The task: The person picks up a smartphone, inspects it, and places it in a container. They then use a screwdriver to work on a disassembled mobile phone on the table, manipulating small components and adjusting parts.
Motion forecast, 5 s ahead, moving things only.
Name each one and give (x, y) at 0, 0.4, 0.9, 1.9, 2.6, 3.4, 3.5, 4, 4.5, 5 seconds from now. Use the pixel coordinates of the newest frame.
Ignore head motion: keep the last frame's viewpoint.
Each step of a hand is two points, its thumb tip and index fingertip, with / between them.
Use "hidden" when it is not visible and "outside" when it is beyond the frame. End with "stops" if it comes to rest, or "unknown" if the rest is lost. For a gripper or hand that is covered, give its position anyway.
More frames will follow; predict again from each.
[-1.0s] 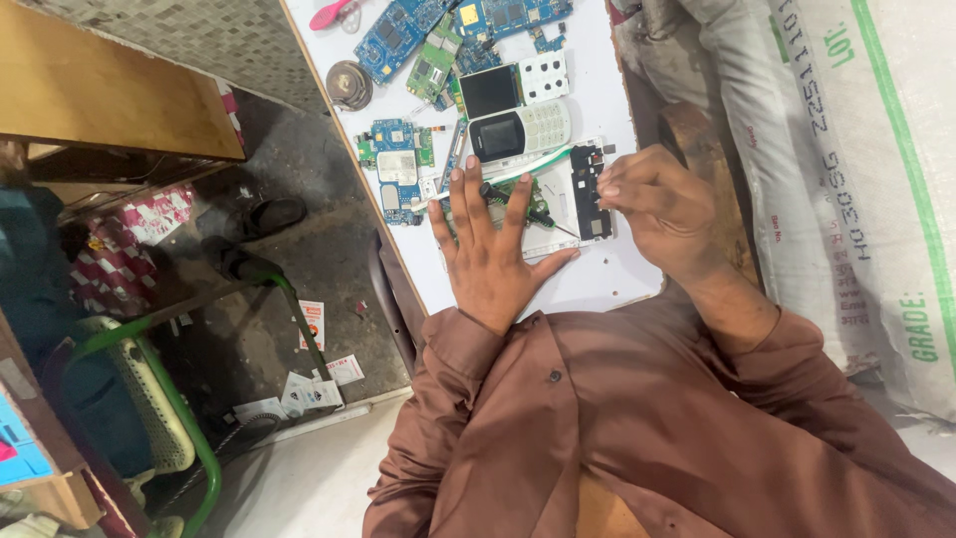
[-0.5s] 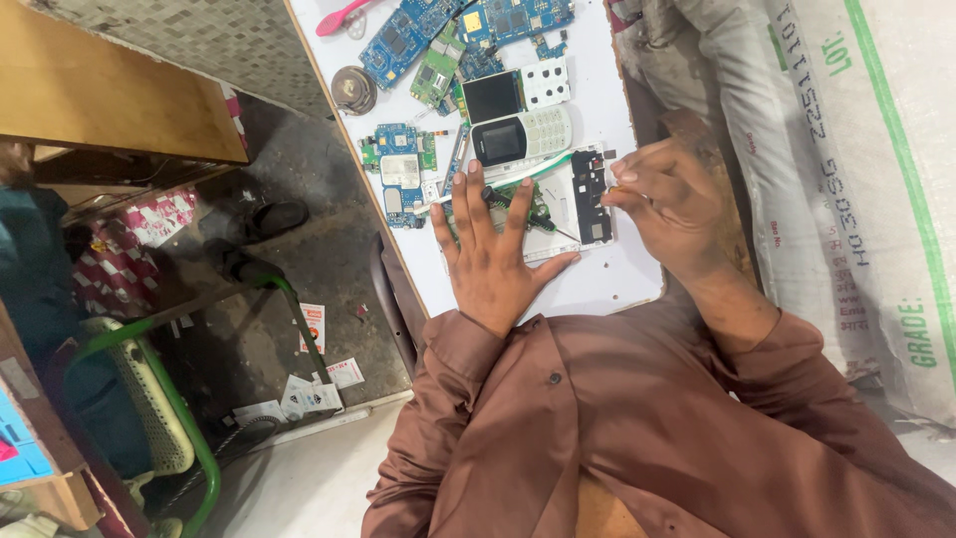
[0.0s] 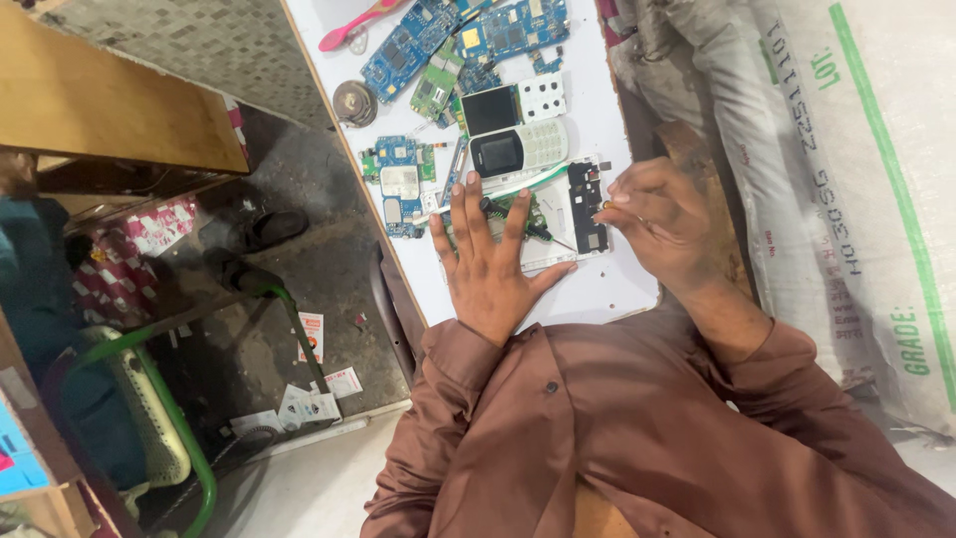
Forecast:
orange precision screwdriver: (609, 206) (614, 204) (613, 204) (618, 205) (628, 198) (619, 197) (631, 190) (646, 213) (625, 238) (633, 229)
right hand: (593, 219)/(610, 196) (608, 222)/(619, 193) (612, 216)/(617, 194) (607, 210)/(623, 185) (613, 202)/(641, 172) (610, 204)/(632, 173) (628, 196)/(652, 162) (645, 224)/(682, 175) (628, 245)/(656, 203) (633, 234)/(661, 190)

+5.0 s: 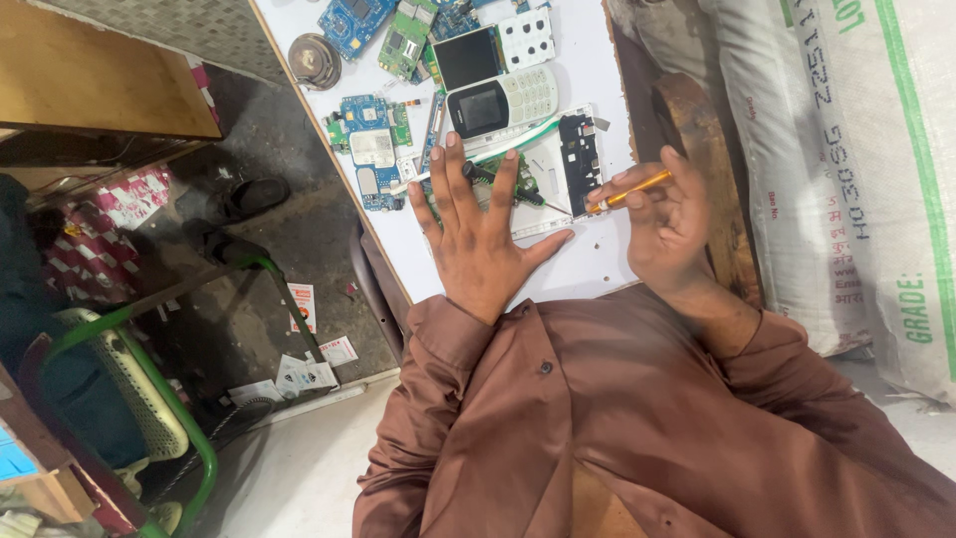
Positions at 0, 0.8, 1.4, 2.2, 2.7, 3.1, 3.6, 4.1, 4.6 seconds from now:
orange precision screwdriver: (630, 191) (637, 171) (642, 169) (726, 87) (717, 84) (715, 86) (720, 79) (723, 72) (731, 75)
green and black screwdriver: (527, 194) (527, 194) (527, 194) (527, 194) (489, 213) (477, 232) (497, 255) (435, 261) (437, 286)
left hand: (572, 236)/(511, 151) (570, 234)/(510, 152) (570, 236)/(508, 155) (556, 233)/(492, 163) (487, 225)/(477, 182) (477, 248)/(467, 211) (499, 282)/(514, 249) (463, 261)/(457, 236) (466, 264)/(423, 231)
right hand: (630, 198)/(662, 147) (649, 170)/(678, 120) (657, 164)/(684, 118) (748, 70)/(781, 38) (742, 67)/(766, 38) (740, 67)/(765, 39) (740, 67)/(772, 34) (741, 56)/(776, 23) (746, 57)/(780, 23)

